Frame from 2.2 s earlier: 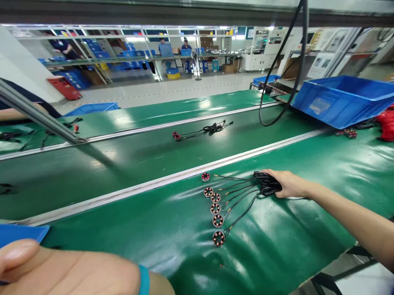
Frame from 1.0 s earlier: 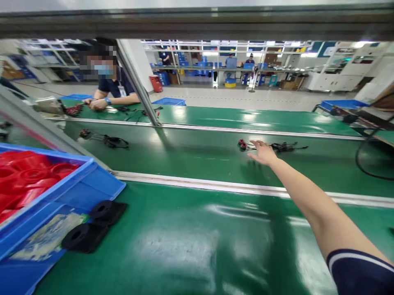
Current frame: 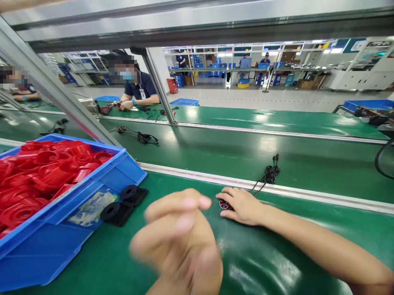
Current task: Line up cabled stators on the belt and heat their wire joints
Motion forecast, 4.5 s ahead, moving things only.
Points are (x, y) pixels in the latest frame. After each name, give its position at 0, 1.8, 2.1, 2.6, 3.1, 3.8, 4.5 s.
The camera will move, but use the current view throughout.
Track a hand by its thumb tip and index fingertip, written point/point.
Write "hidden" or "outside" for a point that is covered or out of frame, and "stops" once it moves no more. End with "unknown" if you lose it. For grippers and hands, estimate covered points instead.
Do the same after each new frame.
red-wound stator with black cable: (224, 204) (266, 266) (267, 269) (272, 280) (265, 283) (263, 284) (261, 284)
left hand: (205, 245)/(192, 209) (266, 277)/(264, 265) (265, 276)/(265, 260) (270, 285)/(273, 273) outside/(263, 252) outside/(261, 262) (264, 250)/(258, 224)

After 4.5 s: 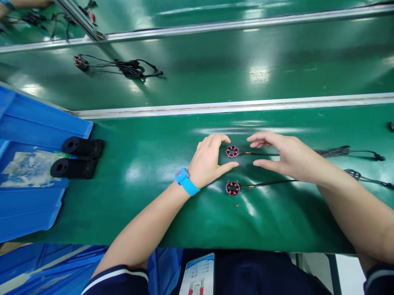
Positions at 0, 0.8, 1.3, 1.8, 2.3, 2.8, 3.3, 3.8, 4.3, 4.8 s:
red-wound stator with black cable: (232, 188) (232, 188) (232, 188) (232, 188) (234, 188) (230, 178) stops
red-wound stator with black cable: (232, 152) (232, 157) (231, 167) stops
copper-wound stator with black cable: (83, 65) (83, 65) (83, 65) (83, 65) (83, 65) (83, 65) (83, 65) (83, 65) (83, 65) (71, 32)
copper-wound stator with black cable: (79, 61) (79, 61) (79, 61) (79, 61) (79, 61) (79, 61) (79, 61) (79, 61) (79, 61) (97, 34)
left hand: (237, 166)/(230, 145) (234, 158)/(235, 149) (238, 175)/(232, 168) (241, 168)/(235, 165) (233, 191)/(228, 193) (229, 184)/(227, 182) (224, 177)/(224, 168) (203, 151)/(194, 146) (205, 150)/(199, 147) (205, 149)/(199, 146)
right hand: (255, 165)/(248, 143) (243, 156)/(246, 158) (246, 162)/(239, 154) (248, 165)/(240, 154) (313, 177)/(309, 161) (332, 179)/(330, 165) (342, 158)/(346, 154) (230, 95)/(228, 81) (205, 75)/(204, 52) (214, 76)/(214, 64)

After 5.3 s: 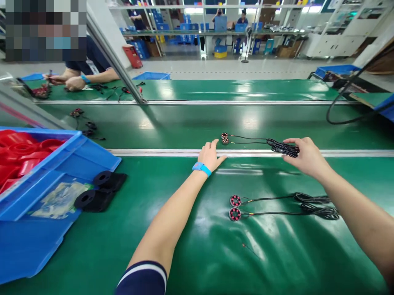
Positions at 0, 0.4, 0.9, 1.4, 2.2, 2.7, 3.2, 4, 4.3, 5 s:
copper-wound stator with black cable: (225, 140) (240, 142) (247, 156) (234, 185) (237, 188) (236, 190) stops
copper-wound stator with black cable: (225, 136) (240, 139) (246, 150) (238, 171) (238, 171) (238, 171) (237, 171) (236, 175) (232, 178) (231, 180)
left hand: (226, 156)/(218, 141) (238, 148)/(238, 145) (244, 163)/(242, 160) (236, 192)/(235, 188) (238, 194)/(236, 192) (237, 190)/(236, 189) (239, 177)/(240, 165) (238, 180)/(238, 171) (235, 184)/(233, 179) (234, 183)/(233, 181)
right hand: (283, 156)/(283, 142) (296, 168)/(297, 154) (316, 180)/(312, 172) (255, 195)/(250, 184) (249, 188)/(240, 176) (249, 192)/(243, 179) (246, 177)/(241, 168) (244, 172)/(242, 173) (274, 169)/(267, 164) (306, 175)/(311, 178)

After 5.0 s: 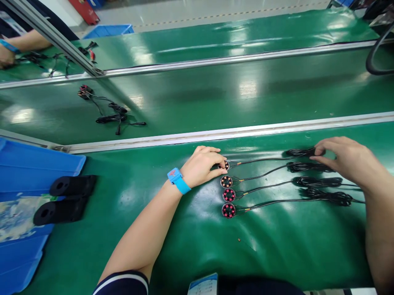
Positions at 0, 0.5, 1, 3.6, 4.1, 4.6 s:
copper-wound stator with black cable: (84, 93) (84, 93) (84, 93) (84, 93) (84, 88) (19, 112)
red-wound stator with black cable: (87, 90) (87, 90) (87, 90) (87, 90) (97, 81) (122, 97)
left hand: (227, 172)/(225, 169) (232, 166)/(229, 164) (230, 178)/(226, 172) unknown
right hand: (315, 154)/(320, 156) (311, 157)/(307, 150) (310, 158)/(310, 149) (210, 119)/(209, 107) (187, 110)/(188, 104) (225, 124)/(230, 115)

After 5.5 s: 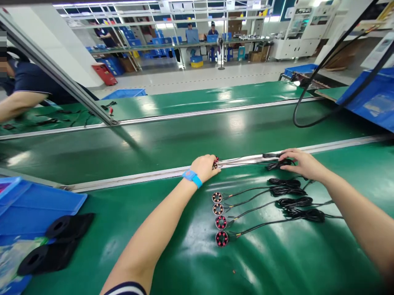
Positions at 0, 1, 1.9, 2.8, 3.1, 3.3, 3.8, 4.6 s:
copper-wound stator with black cable: (214, 166) (213, 183) (212, 182) (218, 184) (218, 184) (212, 186) stops
red-wound stator with black cable: (216, 160) (214, 170) stops
left hand: (218, 169)/(214, 162) (215, 188)/(217, 179) (218, 189)/(213, 184) (221, 189)/(219, 179) (220, 188)/(218, 181) (219, 190)/(215, 188) (218, 189)/(216, 190) (214, 175)/(210, 166)
right hand: (280, 167)/(278, 162) (223, 183)/(223, 181) (230, 178)/(223, 175) (224, 180)/(225, 182) (223, 182)/(224, 183) (232, 178)/(226, 175) (284, 175)/(280, 171) (260, 169)/(258, 163)

